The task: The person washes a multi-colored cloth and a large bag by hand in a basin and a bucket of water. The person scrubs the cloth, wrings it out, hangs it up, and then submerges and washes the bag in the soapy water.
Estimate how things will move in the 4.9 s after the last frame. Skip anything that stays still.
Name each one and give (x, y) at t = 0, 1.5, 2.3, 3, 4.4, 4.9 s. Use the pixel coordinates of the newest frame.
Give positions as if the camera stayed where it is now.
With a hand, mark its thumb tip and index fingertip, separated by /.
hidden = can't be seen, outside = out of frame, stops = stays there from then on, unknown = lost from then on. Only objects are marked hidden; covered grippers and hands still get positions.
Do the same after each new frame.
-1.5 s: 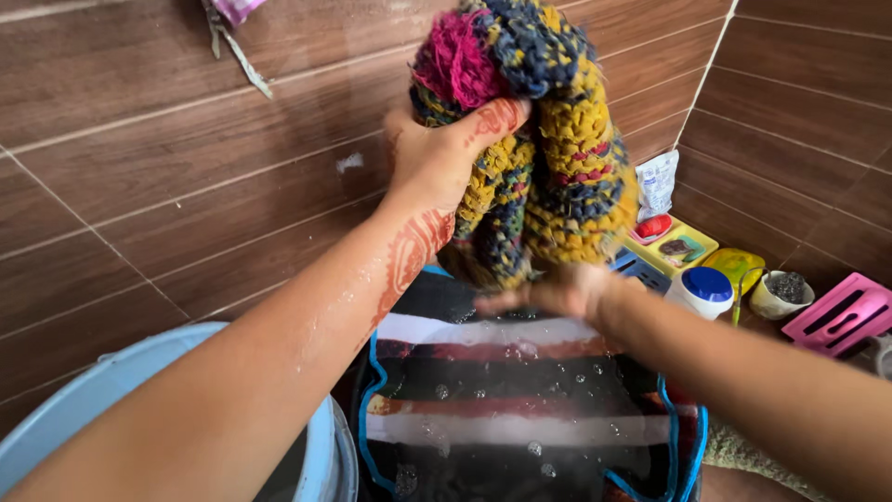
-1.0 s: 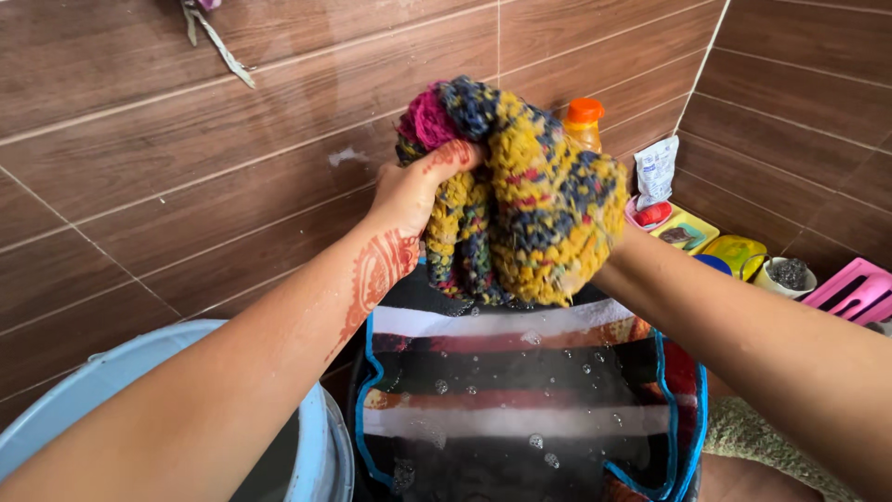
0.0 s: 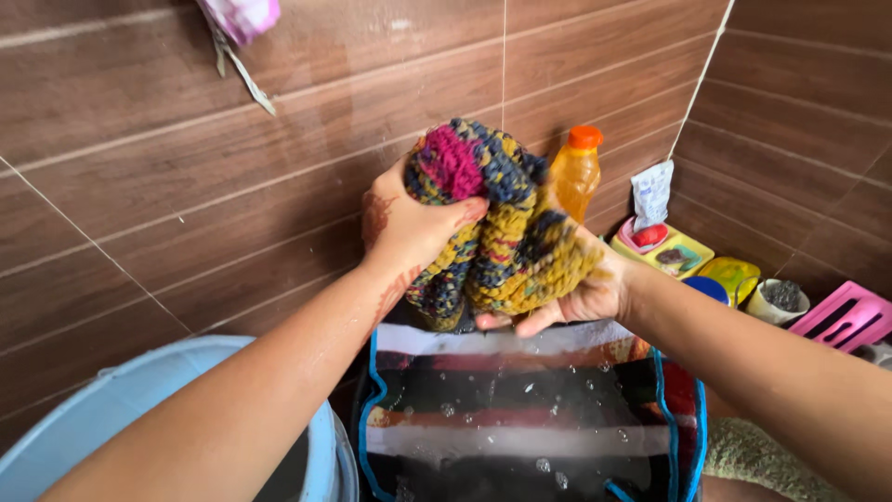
multicolored knitted cloth: (495, 223) (422, 216) (536, 181) (468, 102) (494, 259) (506, 231)
left hand: (488, 208)/(453, 150) (415, 149)/(338, 23) (455, 231)/(385, 87) (503, 99)/(442, 59) (483, 249)/(437, 242) (505, 223)/(446, 207)
right hand: (536, 211)/(487, 257) (559, 247)/(568, 149) (532, 219)/(533, 146) (567, 168)/(488, 210) (421, 408)/(411, 397) (436, 387)/(410, 380)

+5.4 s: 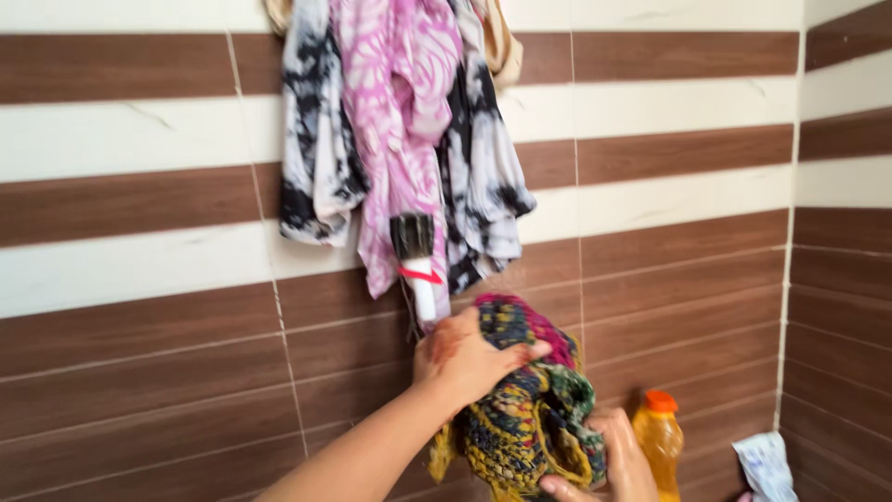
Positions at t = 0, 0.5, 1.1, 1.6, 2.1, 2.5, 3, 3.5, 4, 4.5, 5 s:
multicolored knitted cloth: (519, 397) (500, 360) (451, 303) (361, 232) (284, 90) (398, 237) (586, 437) stops
left hand: (547, 351)/(474, 319) (548, 305)/(508, 219) (434, 236)/(485, 147) (271, 134)/(286, 112) outside (318, 249)/(357, 172) (404, 434)/(369, 338) outside outside outside outside
right hand: (545, 478)/(576, 425) (568, 450)/(553, 380) (472, 356)/(501, 285) (494, 253)/(456, 205) (423, 90)/(390, 50) (440, 197)/(423, 143) (508, 293)/(518, 258) outside outside outside outside

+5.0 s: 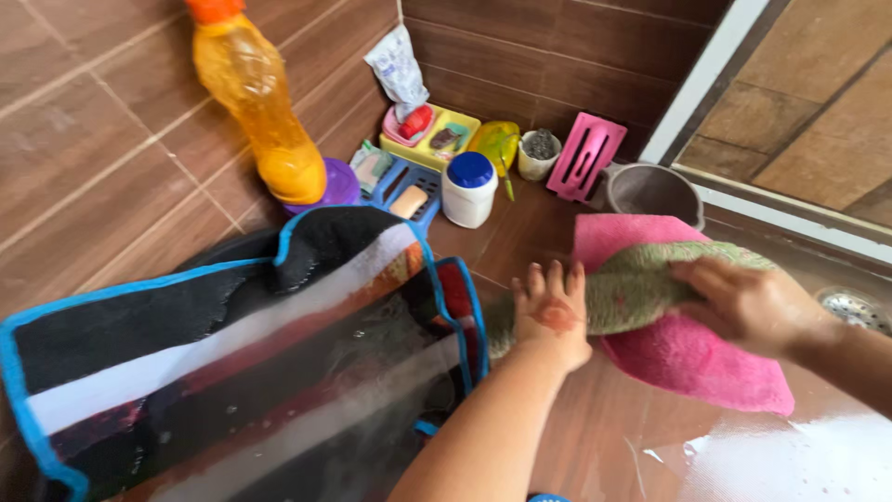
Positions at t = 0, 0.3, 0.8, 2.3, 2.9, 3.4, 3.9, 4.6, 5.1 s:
black striped mat with blue trim: (251, 370) (251, 370) (251, 370) (292, 395) (282, 379) (243, 417) (241, 413) (295, 344) (136, 210)
green knitted mat: (648, 286) (690, 227) (674, 289) (606, 284) stops
left hand: (579, 339)/(579, 265) (618, 235)/(622, 218) (581, 335)/(592, 285) (245, 406)/(262, 333) (142, 441)/(152, 350) (174, 382)/(129, 232) (243, 447)/(261, 408) (247, 285)/(209, 260) outside
right hand: (670, 317)/(665, 269) (738, 246)/(749, 202) (700, 341)/(690, 292) (423, 303)/(417, 264) (357, 291)/(370, 256) (330, 359)/(318, 344) outside (385, 240)/(388, 222) outside

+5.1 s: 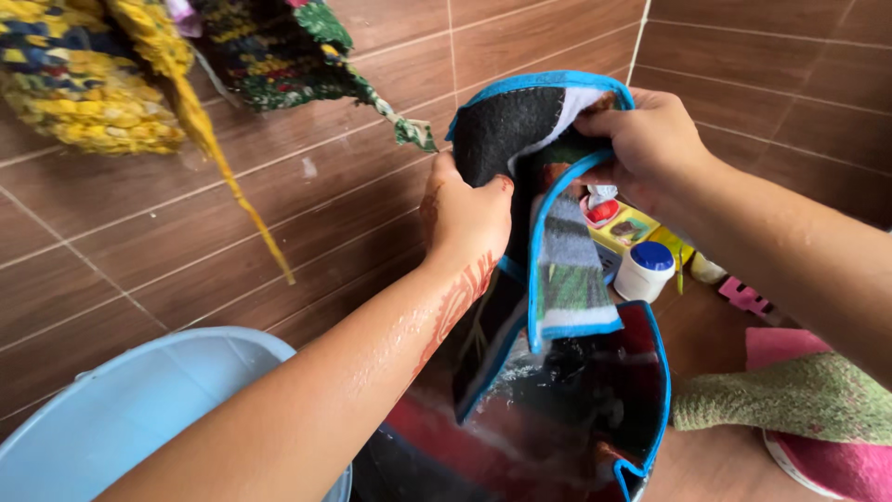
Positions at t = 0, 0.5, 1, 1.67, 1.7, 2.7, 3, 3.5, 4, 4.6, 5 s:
black striped mat with blue trim: (544, 223) (522, 309) (518, 344) (504, 351) (507, 355) (504, 365) (510, 363) (503, 351) (525, 275) (517, 372) (514, 375)
left hand: (504, 178)/(466, 160) (477, 258)/(504, 202) (479, 388)/(475, 383) (479, 375)/(464, 367) (486, 376)/(465, 366) (499, 428)/(475, 377) (479, 441)/(458, 418) (481, 261)/(431, 281) (489, 154)/(428, 153) (512, 322)/(493, 298) (487, 319)/(473, 326)
right hand: (583, 116)/(571, 110) (537, 269)/(528, 230) (527, 425)/(487, 338) (496, 408)/(482, 345) (495, 407)/(484, 346) (524, 426)/(487, 371) (524, 408)/(510, 386) (562, 323)/(549, 310) (577, 215)/(582, 220) (531, 341)/(544, 331) (531, 345)/(545, 340)

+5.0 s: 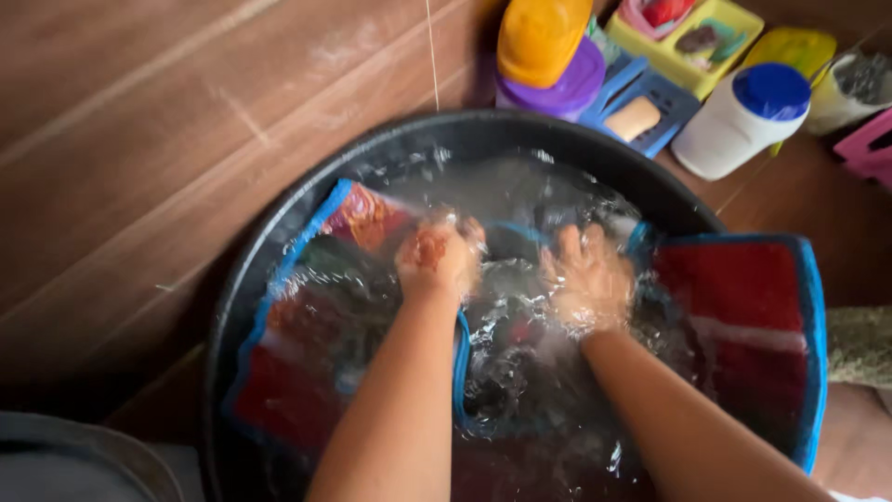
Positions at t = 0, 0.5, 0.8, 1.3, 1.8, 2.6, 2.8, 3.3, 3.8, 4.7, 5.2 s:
black striped mat with blue trim: (516, 300) (506, 321) (506, 330) (511, 325) (530, 324) hidden hidden (600, 324) (525, 341) (491, 312) (496, 333)
left hand: (474, 215)/(451, 223) (496, 303)/(442, 255) (494, 300)/(439, 261) (487, 320)/(463, 269) (438, 348)/(437, 278) unknown
right hand: (544, 255)/(566, 244) (523, 283)/(521, 228) (518, 289)/(524, 228) (501, 351)/(543, 246) (580, 424)/(604, 294) unknown

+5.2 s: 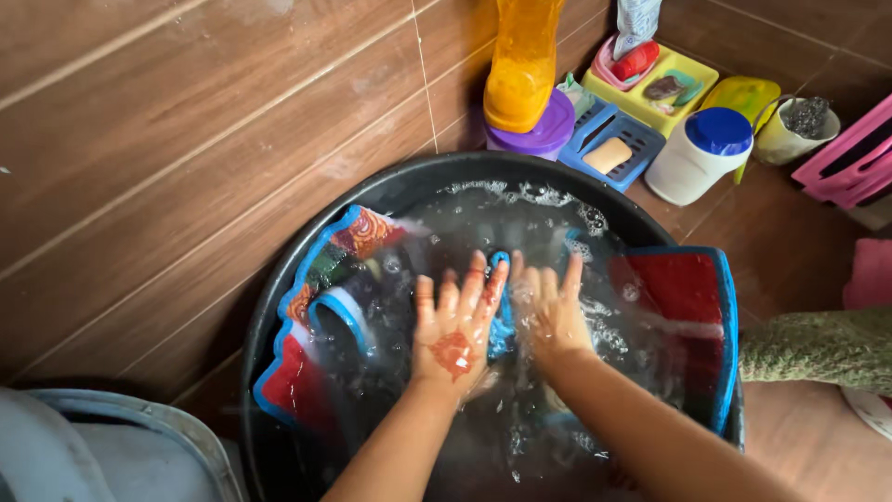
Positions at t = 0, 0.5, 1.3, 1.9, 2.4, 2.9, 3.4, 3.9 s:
black striped mat with blue trim: (481, 328) (482, 326) (481, 323) (464, 216) (376, 43) outside outside hidden
left hand: (477, 316)/(495, 250) (485, 318)/(496, 250) (484, 347)/(497, 259) (206, 18)/outside unknown
right hand: (534, 320)/(519, 255) (526, 326)/(517, 245) (527, 326)/(517, 240) outside unknown

